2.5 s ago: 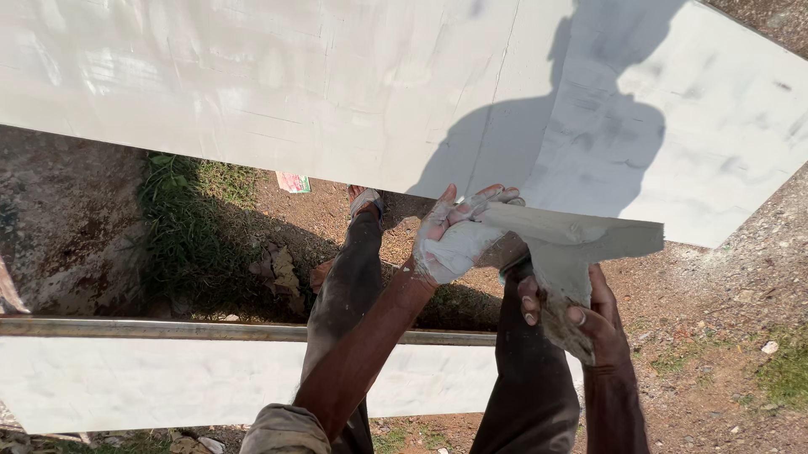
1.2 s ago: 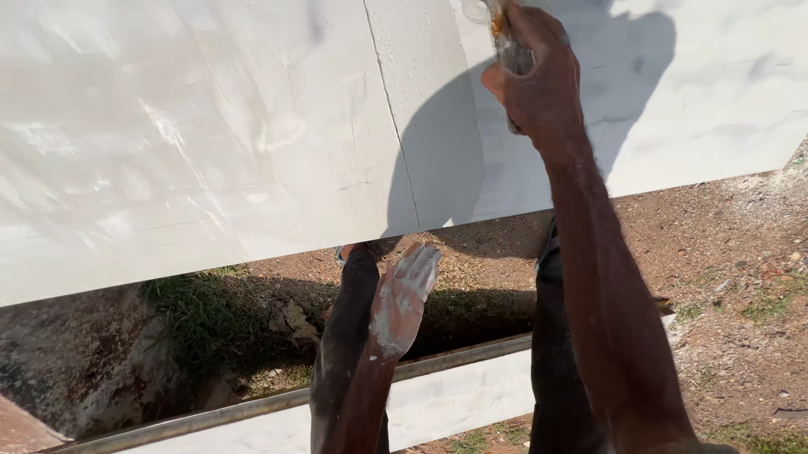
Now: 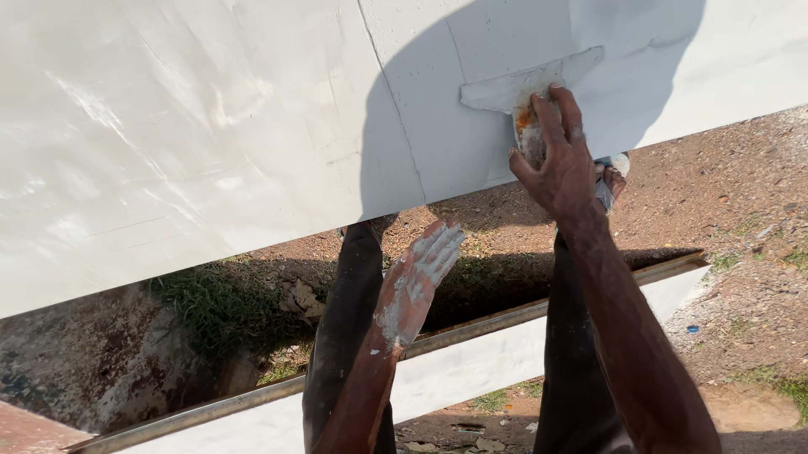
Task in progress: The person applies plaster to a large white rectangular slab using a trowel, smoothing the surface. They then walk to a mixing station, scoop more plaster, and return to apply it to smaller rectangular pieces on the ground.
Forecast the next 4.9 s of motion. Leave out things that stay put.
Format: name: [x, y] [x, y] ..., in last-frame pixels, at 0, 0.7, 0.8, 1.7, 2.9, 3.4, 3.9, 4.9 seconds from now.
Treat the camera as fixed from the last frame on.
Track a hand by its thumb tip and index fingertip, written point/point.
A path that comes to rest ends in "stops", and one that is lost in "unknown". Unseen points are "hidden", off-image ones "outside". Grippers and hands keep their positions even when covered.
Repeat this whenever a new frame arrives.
T-shaped plastering trowel: [530, 103] [477, 283] [469, 296] outside [475, 255] [714, 325] outside outside
left hand: [407, 250]/[438, 223] [434, 231]/[472, 222] [425, 229]/[472, 215] [351, 202]/[401, 173] [334, 268]/[364, 236] [567, 200]/[656, 166] outside [472, 183]/[511, 165]
right hand: [511, 153]/[537, 96] [482, 332]/[487, 280] [472, 356]/[473, 302] outside [471, 287]/[478, 240] [718, 407]/[745, 326] outside outside

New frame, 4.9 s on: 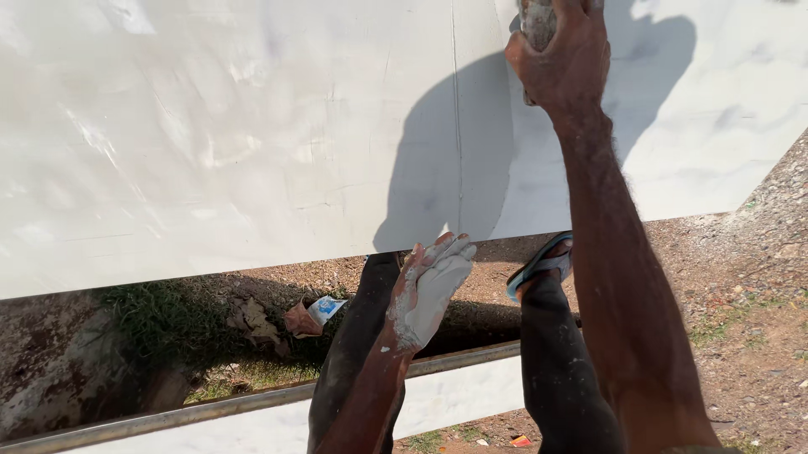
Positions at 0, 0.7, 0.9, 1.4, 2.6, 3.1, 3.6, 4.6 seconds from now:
T-shaped plastering trowel: [537, 18] [538, 144] [521, 216] [536, 298] [610, 35] [604, 98] [522, 249] [528, 158]
left hand: [416, 248]/[452, 236] [415, 260]/[453, 245] [406, 274]/[444, 256] [465, 291]/[481, 263] [477, 261]/[492, 239] [491, 275]/[504, 249] [470, 291]/[472, 264] [417, 242]/[448, 218]
right hand: [523, 42]/outside [518, 190]/[546, 148] [501, 247]/[529, 216] [537, 338]/[541, 293] [601, 49]/[621, 29] [579, 146]/[612, 99] [493, 273]/[525, 251] [519, 208]/[543, 165]

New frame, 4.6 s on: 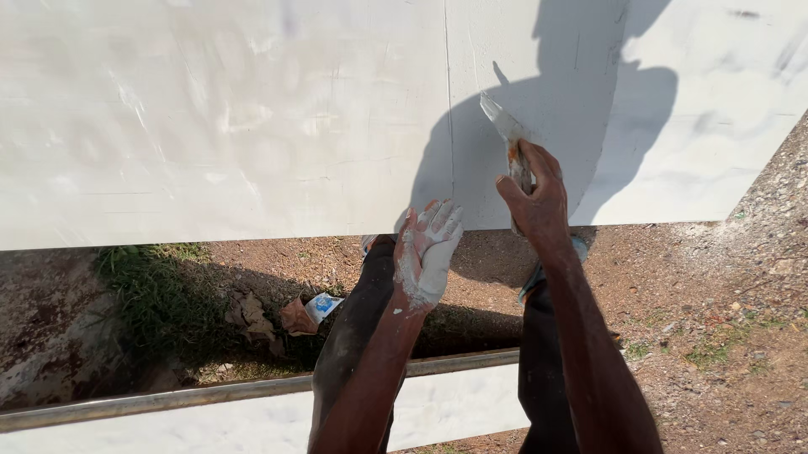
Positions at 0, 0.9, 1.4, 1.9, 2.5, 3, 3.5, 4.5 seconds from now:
T-shaped plastering trowel: [511, 136] [479, 11] [479, 262] [729, 350] outside outside [805, 352] [654, 44]
left hand: [406, 210]/[437, 195] [394, 205]/[428, 192] [366, 234]/[396, 216] [561, 240]/[621, 242] [731, 255]/outside outside [623, 251]/[650, 245] [571, 251]/[571, 244]
right hand: [502, 182]/[526, 145] [469, 29]/outside [472, 293]/[484, 259] [743, 419]/[697, 330] outside/[806, 339] outside outside/[766, 341] [640, 46]/[659, 48]

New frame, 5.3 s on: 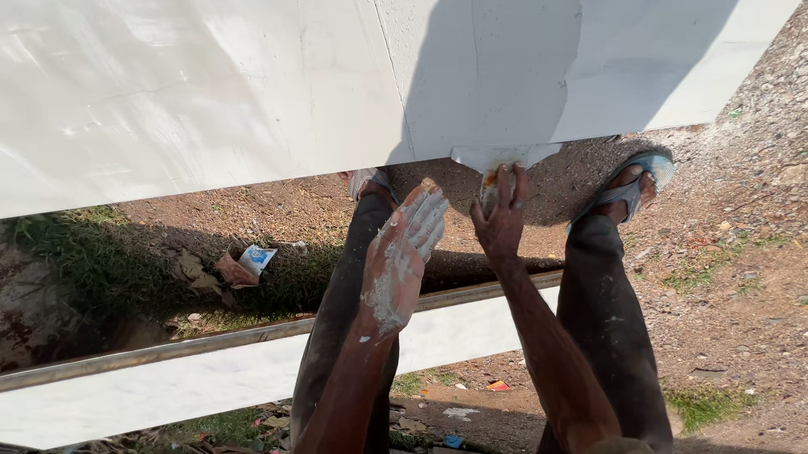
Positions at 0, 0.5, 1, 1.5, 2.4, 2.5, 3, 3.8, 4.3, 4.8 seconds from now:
T-shaped plastering trowel: [497, 166] [461, 268] [510, 108] outside outside outside outside [533, 268] [586, 289] [667, 309]
left hand: [399, 220]/[419, 194] [420, 187]/[479, 173] [322, 160]/[387, 121] [333, 172]/[369, 138] [356, 155]/[399, 129] [353, 154]/[396, 128] [335, 160]/[383, 132] [383, 196]/[432, 162] [474, 213]/[559, 137] [617, 161]/[695, 125]
right hand: [474, 199]/[504, 167] [466, 330]/[471, 270] [499, 183]/[526, 115] outside outside outside outside [566, 327]/[527, 249] [599, 372]/[612, 302] [724, 366]/[650, 282]

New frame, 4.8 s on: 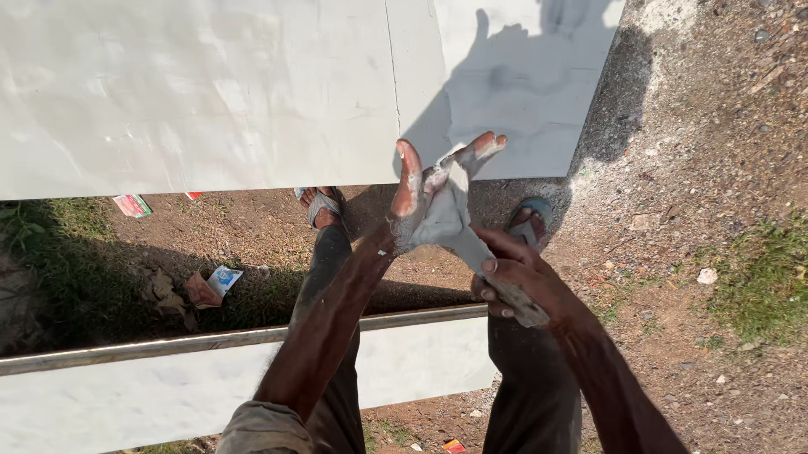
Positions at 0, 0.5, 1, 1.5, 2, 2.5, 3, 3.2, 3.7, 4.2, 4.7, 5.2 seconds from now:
T-shaped plastering trowel: [465, 240] [474, 14] outside [468, 10] [468, 170] [422, 219] [432, 234] [440, 90] outside outside [436, 213] [567, 228]
left hand: [413, 140]/[471, 134] [356, 192]/[383, 182] [358, 173]/[389, 175] [359, 172]/[388, 172] [360, 197]/[385, 190] [368, 202]/[390, 199] [319, 170]/[370, 148] [332, 162]/[371, 154] [323, 150]/[361, 141] [312, 141]/[354, 134] [321, 167]/[353, 159] [466, 157]/[521, 148]
right hand: [484, 265]/[465, 231] [474, 61]/[482, 12] outside [461, 52]/[476, 4] [452, 195]/[473, 166] [421, 263]/[432, 219] [432, 265]/[436, 229] [436, 130]/[456, 97] outside [403, 16]/outside [428, 234]/[439, 204] [554, 284]/[562, 219]

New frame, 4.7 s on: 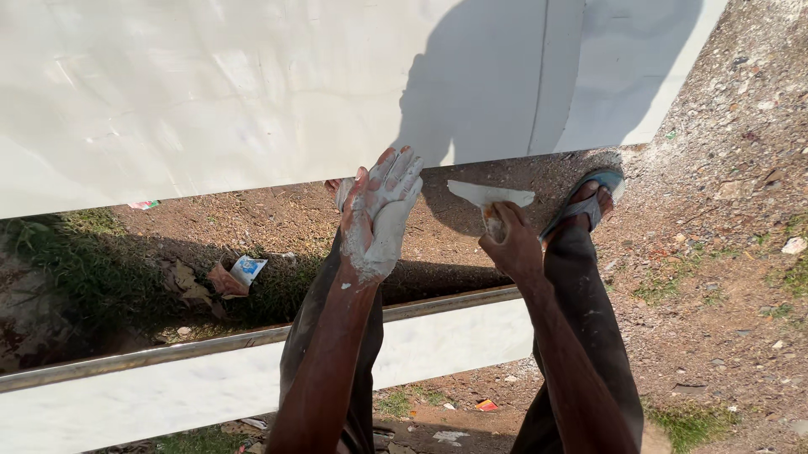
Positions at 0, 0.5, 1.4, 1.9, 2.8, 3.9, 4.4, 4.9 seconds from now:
T-shaped plastering trowel: [490, 204] [763, 281] [754, 215] [679, 119] [601, 18] [645, 307] outside outside
left hand: [360, 171]/[394, 152] [577, 161]/[658, 144] [499, 116]/[591, 82] [507, 183]/[553, 169] [495, 178]/[534, 163] [575, 225]/[593, 211] [553, 172]/[555, 160] [567, 157]/[567, 151]
right hand: [480, 230]/[493, 193] [738, 362]/[748, 263] [763, 258]/[727, 191] unknown

